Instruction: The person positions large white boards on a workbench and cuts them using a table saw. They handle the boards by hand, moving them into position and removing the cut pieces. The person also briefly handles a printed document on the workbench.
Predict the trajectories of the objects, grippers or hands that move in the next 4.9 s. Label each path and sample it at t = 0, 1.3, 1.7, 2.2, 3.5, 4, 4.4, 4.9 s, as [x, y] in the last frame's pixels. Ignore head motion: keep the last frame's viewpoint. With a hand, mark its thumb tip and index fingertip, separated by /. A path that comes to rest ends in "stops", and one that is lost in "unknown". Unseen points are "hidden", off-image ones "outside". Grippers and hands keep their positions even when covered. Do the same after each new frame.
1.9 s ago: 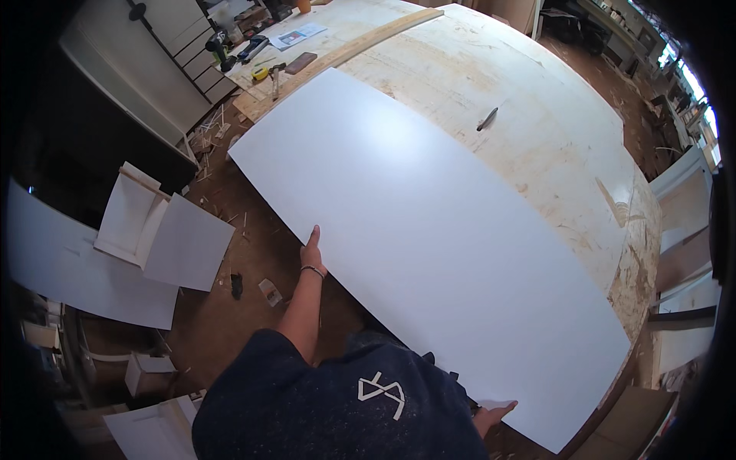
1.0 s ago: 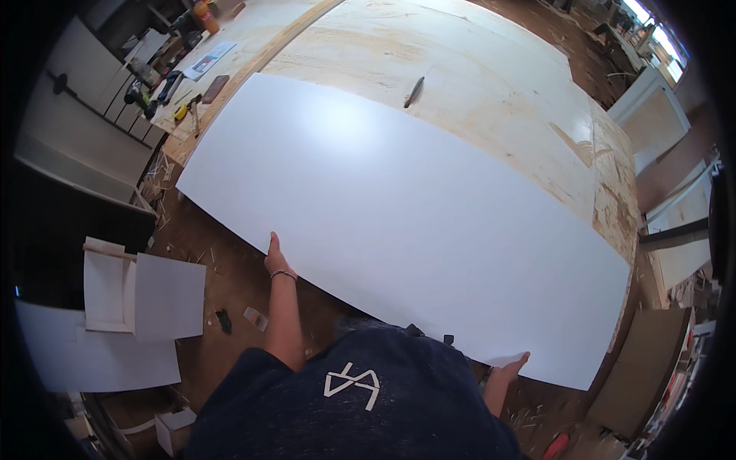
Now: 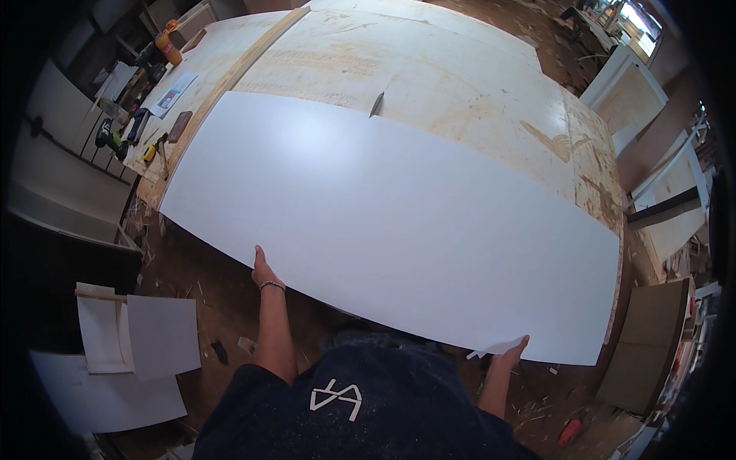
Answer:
long white board: [393, 219] [383, 195] [365, 187] [363, 190] [393, 176] [400, 155] [394, 141] [385, 138]
left hand: [258, 245]/[269, 249] [270, 217]/[277, 233] [275, 218]/[268, 236] [311, 245]/[302, 218] [264, 164]/[254, 146] [279, 140]/[269, 124] [285, 133]/[274, 117] [290, 132]/[276, 114]
right hand: [529, 334]/[518, 332] [512, 318]/[509, 327] [401, 297]/[407, 269] [398, 297]/[402, 267] [397, 281]/[410, 249] [409, 251]/[421, 219] [412, 237]/[426, 205] [406, 237]/[423, 202]

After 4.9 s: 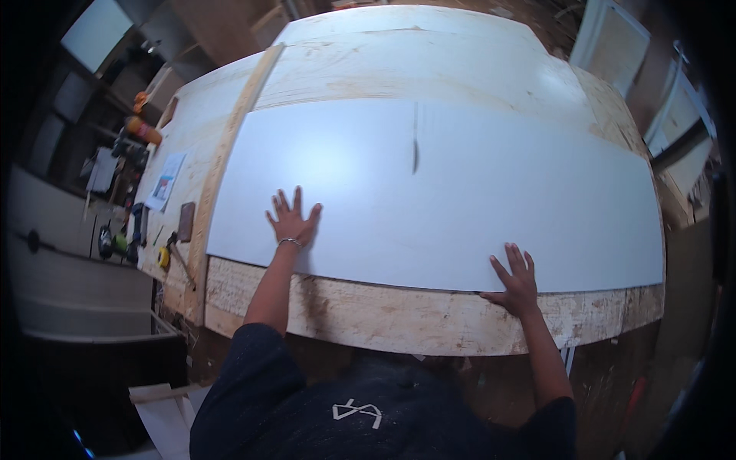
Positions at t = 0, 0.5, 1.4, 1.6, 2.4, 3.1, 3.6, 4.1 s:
long white board: [437, 193] [449, 180] [449, 160] [447, 150] [453, 144] [460, 136] [560, 127] [567, 129]
square white panel: hidden hidden hidden hidden hidden hidden [341, 112] [337, 88]
right hand: [484, 296]/[494, 258] [485, 273]/[495, 235] [488, 240]/[496, 202] [488, 235]/[495, 197] [488, 215]/[494, 178] [487, 198]/[493, 163] [527, 178]/[529, 149] [534, 183]/[536, 160]

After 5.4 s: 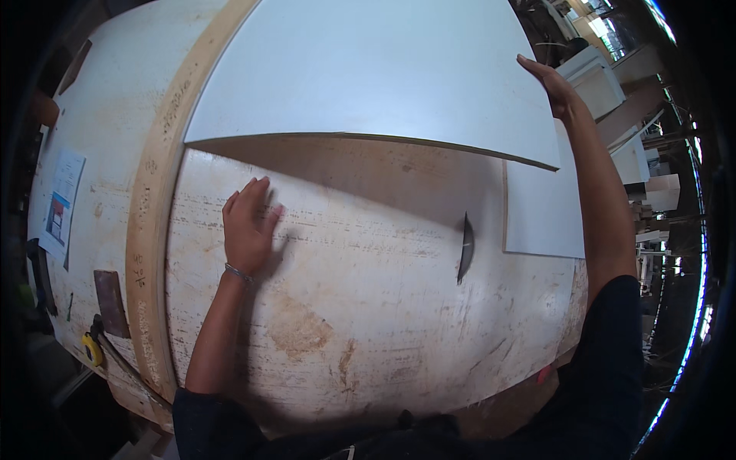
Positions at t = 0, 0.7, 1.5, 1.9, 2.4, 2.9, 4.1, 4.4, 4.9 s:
square white panel: [374, 63] [550, 210] outside outside outside [211, 457] [205, 452] stops
left hand: [277, 202]/[259, 171] [219, 313]/[242, 271] outside/[280, 447] outside outside outside outside outside [407, 435]/[395, 436]
right hand: [518, 60]/[507, 70] [604, 433]/[644, 363] unknown

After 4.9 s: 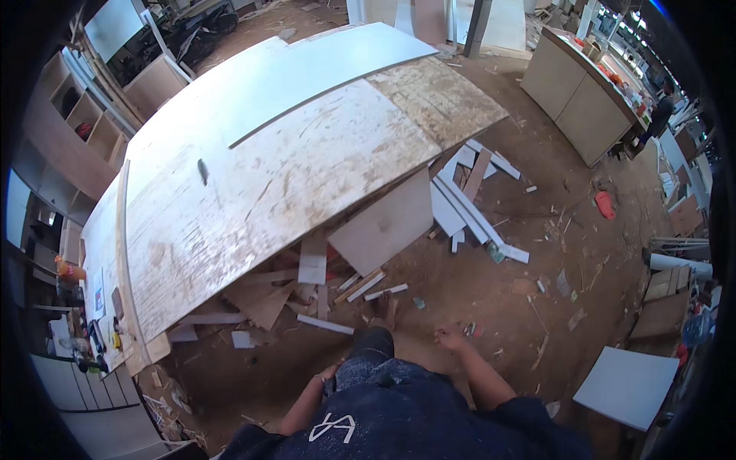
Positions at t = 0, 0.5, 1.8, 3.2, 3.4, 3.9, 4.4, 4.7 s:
long white board: [311, 78] [311, 78] [355, 71] [266, 286] [265, 278] [242, 282] [253, 269] [246, 275]
left hand: [349, 352]/[355, 365] [422, 148]/[412, 145] [378, 99]/[375, 101] [235, 390]/[235, 385] [226, 384]/[227, 378] [219, 373]/[217, 371] [208, 368]/[211, 360] [226, 349]/[232, 340]
right hand: [441, 335]/[436, 331] [504, 159]/[501, 163] [502, 76]/[499, 80] [453, 241]/[447, 241] [435, 253]/[430, 251] [420, 245]/[424, 253] [384, 218]/[403, 212] [327, 179]/[326, 161]

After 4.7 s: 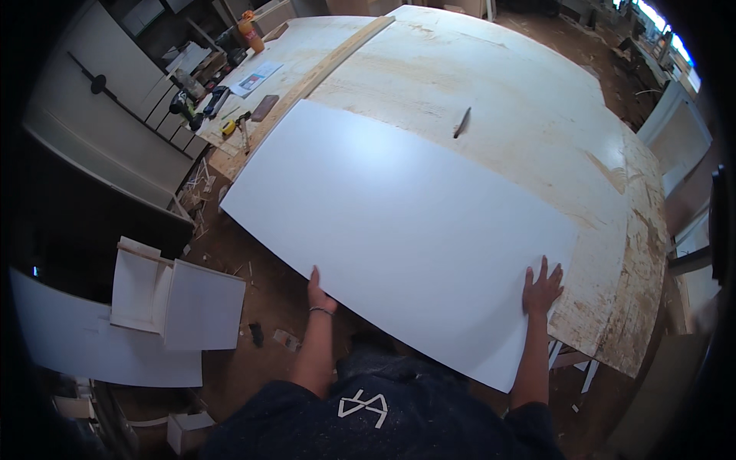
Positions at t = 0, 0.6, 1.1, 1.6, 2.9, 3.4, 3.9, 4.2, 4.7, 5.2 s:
long white board: [397, 230] [399, 224] [405, 214] [419, 213] [437, 179] [430, 180] [419, 170] [426, 176] [444, 176] [456, 156]
left hand: [315, 264]/[327, 259] [318, 260]/[333, 256] [321, 251]/[337, 249] [326, 238]/[342, 237] [342, 210]/[356, 211] [345, 204]/[352, 229] [346, 223]/[336, 215] [316, 214]/[333, 188] [321, 203]/[338, 178] [335, 181]/[353, 158]
right hand: [535, 272]/[549, 259] [534, 262]/[549, 249] [538, 254]/[553, 242] unknown

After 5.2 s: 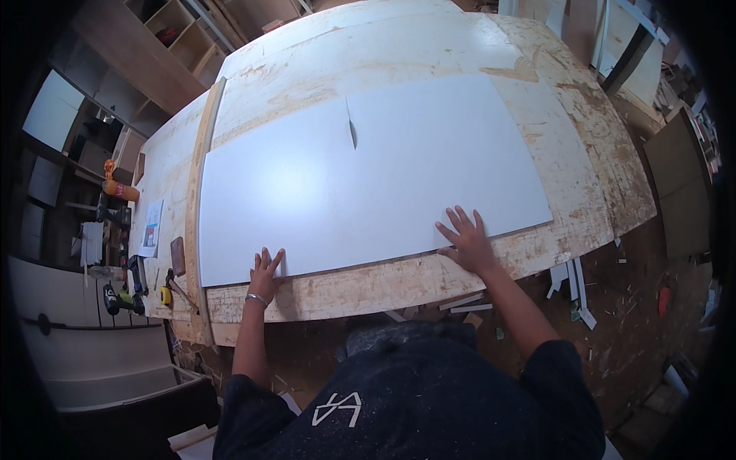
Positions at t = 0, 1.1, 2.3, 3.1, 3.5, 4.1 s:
long white board: [368, 178] [351, 177] [336, 191] [331, 190] stops
left hand: [284, 282]/[281, 251] [290, 277]/[282, 246] [307, 270]/[287, 240] [310, 274]/[287, 239] [312, 268]/[287, 234] [308, 266]/[288, 234]
right hand: [441, 253]/[439, 225] [439, 245]/[441, 214] [449, 240]/[446, 208] [450, 237]/[445, 207] [458, 233]/[446, 203] [467, 228]/[455, 197]

